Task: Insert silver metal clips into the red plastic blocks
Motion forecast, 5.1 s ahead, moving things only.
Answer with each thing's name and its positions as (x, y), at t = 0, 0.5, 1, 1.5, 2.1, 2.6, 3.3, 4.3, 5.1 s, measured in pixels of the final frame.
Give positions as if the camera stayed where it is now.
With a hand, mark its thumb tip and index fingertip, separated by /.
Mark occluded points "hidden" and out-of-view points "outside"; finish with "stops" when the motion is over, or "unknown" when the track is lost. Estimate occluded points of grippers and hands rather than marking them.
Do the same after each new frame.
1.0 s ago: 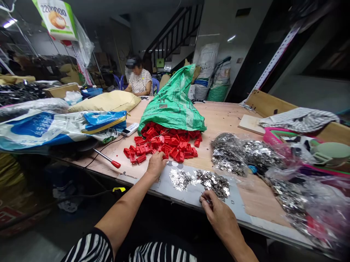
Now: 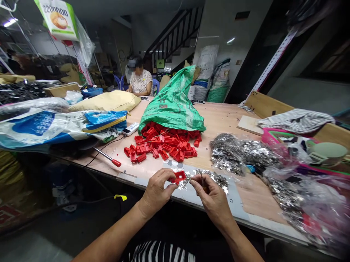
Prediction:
red plastic block: (178, 177) (178, 182) (179, 194) (180, 200) (180, 203) (182, 206) (185, 208) (177, 202) (172, 199)
small yellow-handled awl: (200, 182) (201, 187) (199, 193) (194, 198) (196, 197) (198, 196) (201, 202) (197, 196) hidden
left hand: (178, 183)/(179, 180) (182, 190)/(177, 175) (178, 185)/(185, 187) (180, 190)/(186, 195) (181, 192)/(187, 194) (183, 195)/(186, 193) (193, 224)/(192, 202) (178, 208)/(178, 196) (176, 205)/(173, 196)
right hand: (192, 181)/(192, 181) (191, 184)/(190, 186) (190, 189)/(186, 189) (192, 194)/(185, 197) (190, 196)/(185, 200) (187, 196)/(192, 200) (191, 202)/(197, 206) (186, 196)/(185, 190) (186, 185)/(184, 187)

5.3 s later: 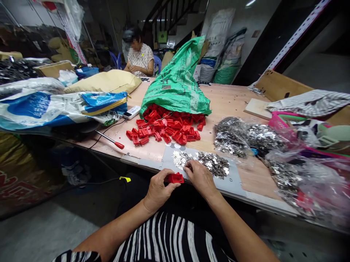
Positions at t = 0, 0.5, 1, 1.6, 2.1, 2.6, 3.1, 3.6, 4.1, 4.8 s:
small yellow-handled awl: hidden hidden hidden (189, 179) (192, 177) (194, 174) (197, 172) (194, 178) (193, 178) (195, 180)
left hand: (179, 183)/(176, 175) (180, 182)/(175, 174) (178, 181)/(175, 174) (180, 186)/(180, 179) (179, 184)/(176, 177) (179, 182)/(174, 174) (181, 183)/(178, 177) (182, 184)/(183, 177) (184, 184)/(184, 176) (184, 184)/(181, 174)
right hand: (187, 167)/(187, 168) (189, 166)/(188, 168) (182, 176)/(181, 177) (182, 180)/(182, 181) (193, 171)/(192, 171) (190, 169)/(190, 170) (186, 171)/(187, 172) (184, 175)/(185, 175) (184, 176)/(184, 174) (184, 179)/(188, 179)

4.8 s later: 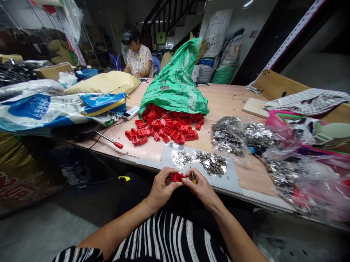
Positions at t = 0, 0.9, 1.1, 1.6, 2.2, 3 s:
red plastic block: (177, 177) (172, 168) (172, 168) (173, 168) (174, 172) (178, 181)
small yellow-handled awl: (193, 178) (183, 175) (183, 175) (180, 175) (183, 171) (188, 179)
left hand: (181, 182)/(179, 173) (175, 174)/(178, 164) (176, 175)/(179, 164) (177, 175)/(179, 165) (178, 169)/(176, 167) (177, 173)/(179, 176)
right hand: (182, 177)/(186, 177) (184, 176)/(179, 174) (185, 176)/(180, 175) (182, 175)/(177, 174) (188, 180)/(181, 167) (187, 178)/(179, 178)

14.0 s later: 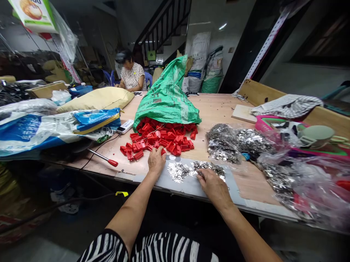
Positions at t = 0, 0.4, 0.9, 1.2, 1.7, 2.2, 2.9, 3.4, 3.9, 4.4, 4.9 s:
red plastic block: (162, 151) (158, 152) (160, 160) (162, 178) (163, 186) (172, 190) (182, 198) (182, 201) (183, 205) (185, 216) (182, 214)
small yellow-handled awl: (201, 175) (198, 173) (199, 172) (197, 172) (202, 177) (206, 184) (203, 202) (202, 204) (205, 204) (201, 210) (199, 210)
left hand: (165, 153)/(164, 148) (161, 155)/(161, 152) (163, 162)/(160, 153) (162, 176)/(164, 168) (164, 178)/(170, 181) (170, 182)/(175, 180) (184, 201)/(183, 188) (184, 205)/(183, 191) (185, 209)/(186, 195) (188, 218)/(191, 204) (186, 218)/(186, 204)
right hand: (200, 175)/(197, 171) (197, 173)/(196, 172) (199, 173)/(198, 173) (196, 172)/(196, 172) (200, 177)/(199, 179) (200, 182)/(199, 182) (193, 199)/(190, 201) (190, 200)/(186, 204) (189, 201)/(192, 201) (191, 211)/(189, 205) (189, 213)/(185, 205)

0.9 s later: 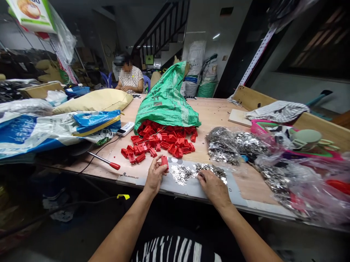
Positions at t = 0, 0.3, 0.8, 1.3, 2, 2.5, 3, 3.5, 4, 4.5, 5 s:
red plastic block: (165, 163) (168, 181) (170, 189) (179, 193) (190, 200) (190, 204) (193, 208) (194, 218) (191, 216) (191, 217) (181, 206)
small yellow-handled awl: (201, 175) (199, 175) (204, 180) (209, 186) (208, 204) (208, 206) (210, 206) (206, 213) (204, 212) (201, 212) (199, 204)
left hand: (166, 164)/(162, 155) (166, 178)/(168, 171) (168, 180)/(174, 183) (174, 185)/(179, 183) (190, 204)/(188, 191) (190, 207)/(189, 194) (192, 211)/(192, 197) (195, 220)/(197, 207) (193, 220)/(192, 207) (193, 223)/(195, 209) (186, 213)/(185, 200)
right hand: (201, 175)/(200, 176) (198, 174)/(198, 175) (202, 180)/(202, 182) (203, 184)/(202, 185) (198, 201)/(196, 203) (195, 202)/(192, 206) (195, 203)/(197, 203) (198, 214)/(194, 208) (195, 215)/(190, 208) (195, 220)/(190, 210) (189, 209)/(186, 200)

